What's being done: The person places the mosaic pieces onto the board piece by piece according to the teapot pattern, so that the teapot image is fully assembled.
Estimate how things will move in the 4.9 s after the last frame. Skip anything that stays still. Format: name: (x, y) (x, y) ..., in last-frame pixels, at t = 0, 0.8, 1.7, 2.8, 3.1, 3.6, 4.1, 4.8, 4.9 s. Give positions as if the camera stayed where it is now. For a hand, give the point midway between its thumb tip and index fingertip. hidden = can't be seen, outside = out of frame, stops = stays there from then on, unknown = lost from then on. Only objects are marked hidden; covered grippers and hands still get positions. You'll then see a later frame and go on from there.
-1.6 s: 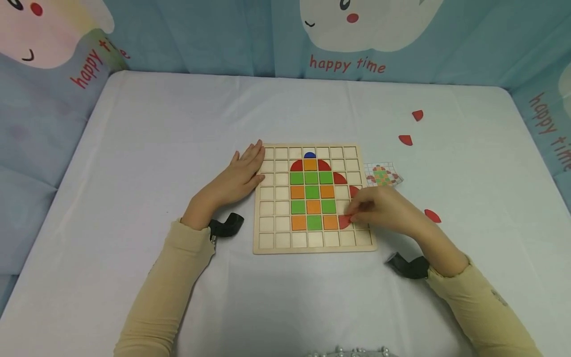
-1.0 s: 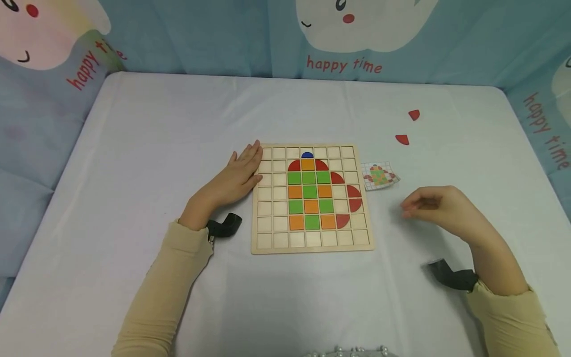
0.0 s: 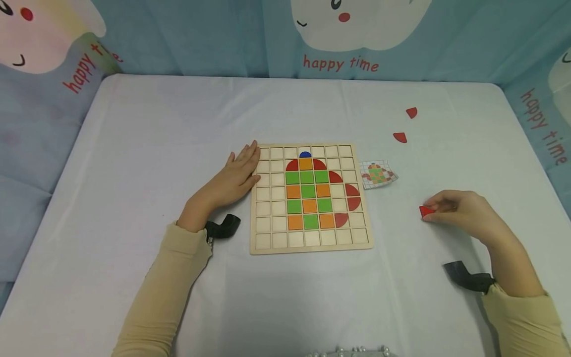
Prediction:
red quarter-circle mosaic piece: (426, 211) (423, 212) (413, 209) (379, 206) (359, 203) (331, 199) (316, 200) (288, 191) (278, 191)
right hand: (422, 214) (422, 217) (412, 213) (376, 210) (356, 205) (328, 202) (313, 202) (285, 194) (274, 193)

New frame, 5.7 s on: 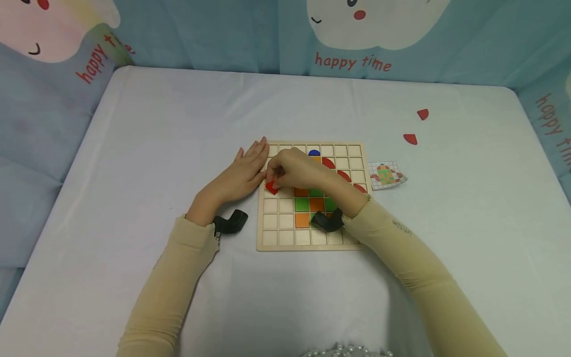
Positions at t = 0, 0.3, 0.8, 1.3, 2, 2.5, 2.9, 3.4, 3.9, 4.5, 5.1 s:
right hand: (265, 186) (263, 188) (266, 187) (265, 186) (294, 175) (343, 156) (365, 150) (389, 143) (410, 135) (407, 137) (408, 142)

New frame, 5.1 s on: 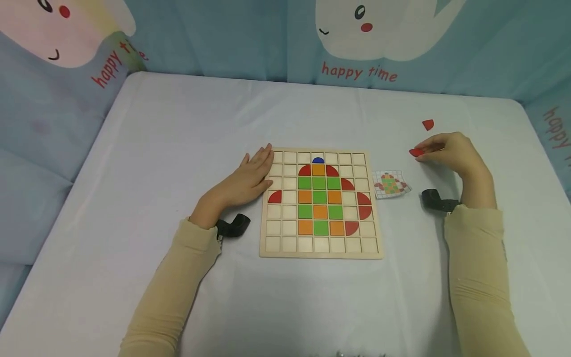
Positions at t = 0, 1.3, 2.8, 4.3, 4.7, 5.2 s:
red quarter-circle mosaic piece: (417, 152) (424, 143) (375, 150) (308, 180) (297, 186) (289, 194)
right hand: (413, 152) (427, 141) (378, 148) (308, 177) (296, 184) (286, 192)

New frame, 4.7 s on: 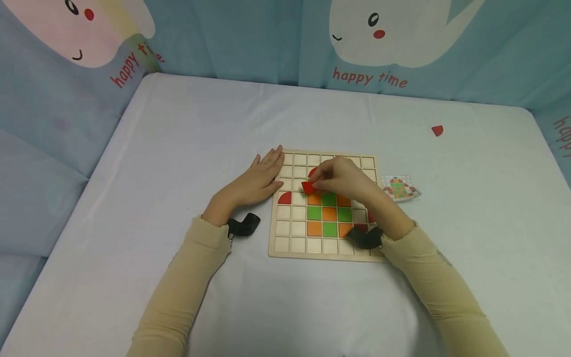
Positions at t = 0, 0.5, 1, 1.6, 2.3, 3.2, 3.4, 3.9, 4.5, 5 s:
red quarter-circle mosaic piece: (308, 187) (300, 195) stops
right hand: (307, 185) (298, 192) (299, 197) (299, 197) (332, 176) (386, 150) (396, 147) (417, 136) (436, 129) (442, 128)

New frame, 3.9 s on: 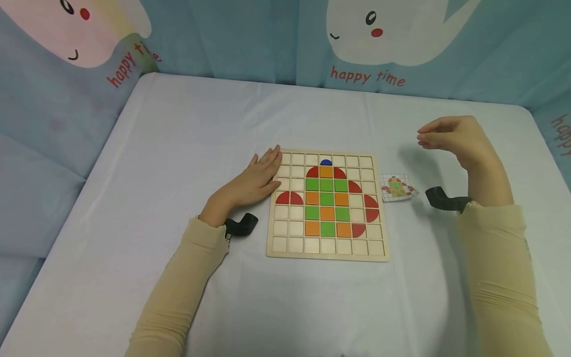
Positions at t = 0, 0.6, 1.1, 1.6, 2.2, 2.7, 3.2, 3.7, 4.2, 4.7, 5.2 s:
red quarter-circle mosaic piece: (436, 129) (436, 129) (436, 129) (434, 128) (435, 128) (440, 134) (432, 132) (423, 129) (383, 142) (350, 161) (331, 177)
right hand: (415, 135) (434, 128) (440, 127) (433, 124) (431, 128) (437, 132) unknown

